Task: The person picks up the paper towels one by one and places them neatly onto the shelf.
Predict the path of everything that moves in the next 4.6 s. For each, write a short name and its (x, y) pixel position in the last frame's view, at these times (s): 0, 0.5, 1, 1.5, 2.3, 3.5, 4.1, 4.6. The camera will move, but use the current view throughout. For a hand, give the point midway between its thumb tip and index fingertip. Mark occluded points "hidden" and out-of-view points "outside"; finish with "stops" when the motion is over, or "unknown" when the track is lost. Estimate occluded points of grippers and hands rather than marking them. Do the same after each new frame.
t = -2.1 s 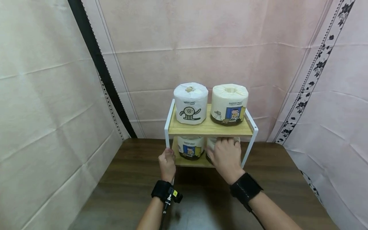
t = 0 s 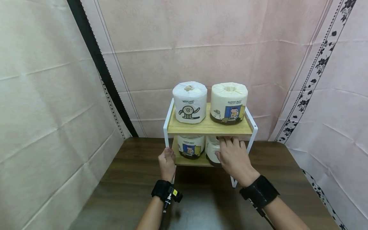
right hand: (216, 144) (209, 149) (211, 147) (216, 148) (217, 141) (214, 143) (216, 140) (214, 144)

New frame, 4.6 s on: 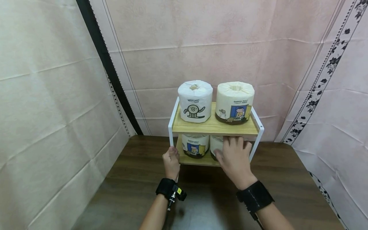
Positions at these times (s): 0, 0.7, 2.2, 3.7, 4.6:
right hand: (219, 144) (215, 147) (226, 141) (223, 146) (226, 142)

